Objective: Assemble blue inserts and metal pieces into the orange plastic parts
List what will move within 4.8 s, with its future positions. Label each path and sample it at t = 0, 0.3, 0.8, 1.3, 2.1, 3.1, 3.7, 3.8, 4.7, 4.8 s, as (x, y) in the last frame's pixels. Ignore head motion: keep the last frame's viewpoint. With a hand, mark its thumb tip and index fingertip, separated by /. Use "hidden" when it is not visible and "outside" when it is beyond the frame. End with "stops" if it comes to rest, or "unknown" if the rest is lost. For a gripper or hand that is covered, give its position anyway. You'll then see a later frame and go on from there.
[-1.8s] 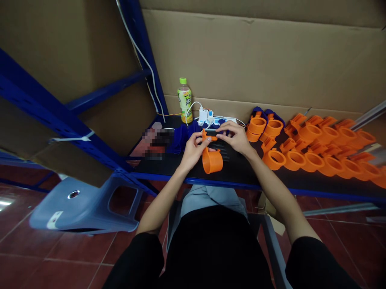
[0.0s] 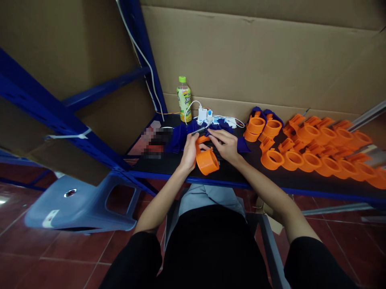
orange plastic ring part: (206, 157) (207, 159) (208, 160) (214, 154) (206, 155) (209, 151) (207, 145) stops
blue plastic cover: (242, 145) (242, 145) (242, 145) (242, 145) hidden (210, 136) (215, 146) (216, 147) stops
left hand: (200, 133)/(199, 135) (200, 133)/(198, 135) (201, 133)/(196, 137) (202, 131)/(202, 128) (195, 127)/(198, 130) (202, 134)/(198, 126) (210, 151)/(197, 125) (212, 154)/(199, 126) (216, 162)/(210, 132) (216, 162)/(211, 132)
right hand: (210, 136)/(206, 131) (210, 138)/(204, 132) (208, 142)/(202, 136) (212, 134)/(206, 129) (233, 144)/(233, 137) (204, 144)/(204, 126) (213, 138)/(209, 137) (214, 136)/(211, 136) (213, 144)/(215, 140) (214, 143)/(215, 140)

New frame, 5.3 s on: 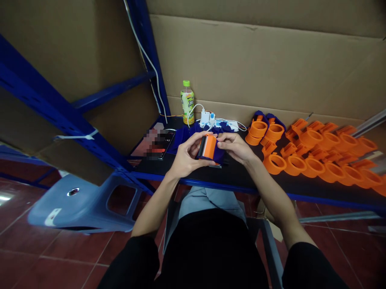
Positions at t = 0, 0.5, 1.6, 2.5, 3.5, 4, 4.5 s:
orange plastic ring part: (209, 149) (208, 149) (227, 155) (233, 156) (294, 131) (307, 127) (304, 125)
blue plastic cover: (218, 152) (219, 152) (236, 161) (240, 147) (307, 112) (319, 108) (312, 110)
left hand: (216, 167)/(211, 134) (214, 164)/(209, 131) (221, 146)/(220, 137) (239, 152)/(234, 129) (219, 139)/(219, 168) (233, 153)/(213, 184) (239, 166)/(214, 188)
right hand: (216, 146)/(217, 142) (216, 144)/(218, 143) (241, 151)/(237, 138) (246, 139)/(244, 128) (281, 139)/(314, 110) (308, 119)/(319, 114) (306, 116)/(315, 118)

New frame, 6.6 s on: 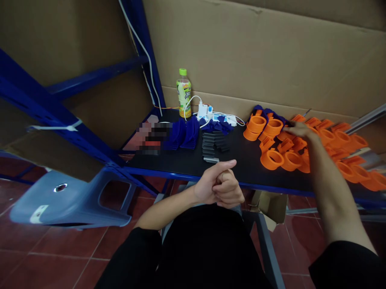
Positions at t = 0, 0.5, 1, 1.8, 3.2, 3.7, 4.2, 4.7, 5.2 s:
orange plastic ring part: hidden hidden hidden (306, 132) (306, 132) (309, 123) (311, 117) (313, 114) (230, 132)
blue plastic cover: hidden (281, 123) (283, 124) (289, 128) stops
left hand: (236, 163)/(210, 187) (238, 170)/(209, 190) (239, 172)/(209, 195) (233, 168)/(204, 194) (224, 164)/(201, 188) (221, 157)/(201, 180) (220, 159)/(199, 184) (221, 162)/(200, 188) (205, 133)/(212, 127)

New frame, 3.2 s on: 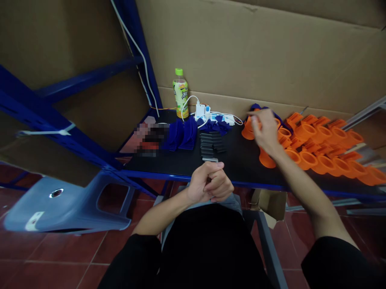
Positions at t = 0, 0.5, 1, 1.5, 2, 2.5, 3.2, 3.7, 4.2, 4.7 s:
orange plastic ring part: (303, 130) (306, 120) (308, 115) (309, 111) (227, 132) (207, 157) (206, 168) (205, 166) (207, 173) (207, 169)
metal blade strip: hidden hidden hidden hidden hidden hidden hidden (232, 134) (239, 142) (235, 143)
left hand: (222, 165)/(200, 190) (219, 157)/(200, 182) (218, 160)/(198, 185) (219, 162)/(199, 189) (202, 133)/(209, 127) (193, 125)/(212, 132) (201, 130)/(223, 144) (204, 129)/(223, 142) (209, 137)/(223, 136) (211, 139)/(220, 136)

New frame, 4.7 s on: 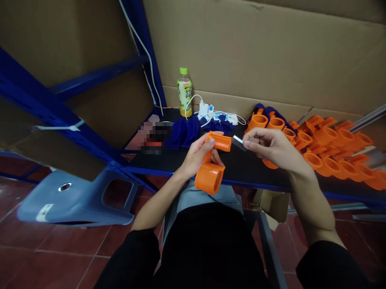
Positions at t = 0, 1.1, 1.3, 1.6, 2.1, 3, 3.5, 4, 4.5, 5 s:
orange plastic ring part: (210, 166) (209, 160) (208, 159) (197, 157) (201, 157) (204, 155) (203, 156) (205, 157) (207, 157) (209, 158)
metal blade strip: (239, 142) (213, 130) (213, 130) (210, 126) (210, 127) (209, 125) (210, 125) (211, 126) (211, 127) (212, 130)
black roller: hidden hidden hidden hidden hidden (224, 149) (224, 149) (225, 149) (233, 133) (221, 134)
left hand: (215, 137)/(223, 134) (218, 137)/(215, 135) (216, 134)/(216, 135) (201, 126)/(216, 135) (203, 126)/(215, 131) (204, 128)/(212, 127) (205, 128)/(214, 128) (207, 129)/(213, 128) (209, 131)/(210, 132) (213, 134)/(211, 134)
right hand: (242, 144)/(244, 147) (217, 132)/(219, 135) (218, 130)/(220, 134) (223, 120)/(220, 127) (233, 132)/(228, 128) (229, 151)/(230, 145) (230, 150)/(229, 146) (230, 153)/(231, 149) (238, 135)/(238, 133) (228, 136)/(229, 132)

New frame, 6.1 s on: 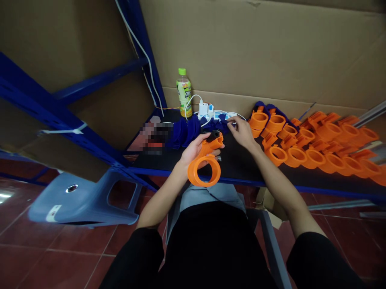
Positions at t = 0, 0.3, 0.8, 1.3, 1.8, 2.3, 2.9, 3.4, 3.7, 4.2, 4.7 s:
orange plastic ring part: (205, 162) (206, 166) (207, 168) (205, 164) (206, 161) (213, 154) (212, 152) (211, 156) (211, 157) (210, 160) (213, 161)
black roller: (212, 137) (215, 138) (217, 140) (212, 137) (209, 134) (207, 130) (209, 130) (206, 130) stops
small blue insert: hidden hidden hidden (230, 123) (229, 115) (215, 126) (214, 126) (212, 127) (210, 128) stops
left hand: (211, 134)/(220, 139) (212, 135)/(221, 142) (215, 136)/(223, 144) (211, 130)/(220, 140) (205, 125)/(216, 136) (206, 127)/(205, 129) (207, 127)/(203, 129) (203, 126)/(206, 131) (203, 127)/(205, 132) (204, 127)/(201, 136) (204, 128)/(204, 137)
right hand: (227, 124)/(226, 123) (229, 132)/(225, 127) (230, 128)/(229, 122) (231, 126)/(230, 123) (231, 115)/(233, 118) (218, 132)/(222, 131) (217, 131)/(215, 126) (215, 133)/(214, 130) (214, 135)/(214, 135) (214, 139)/(213, 138) (214, 141)/(212, 138)

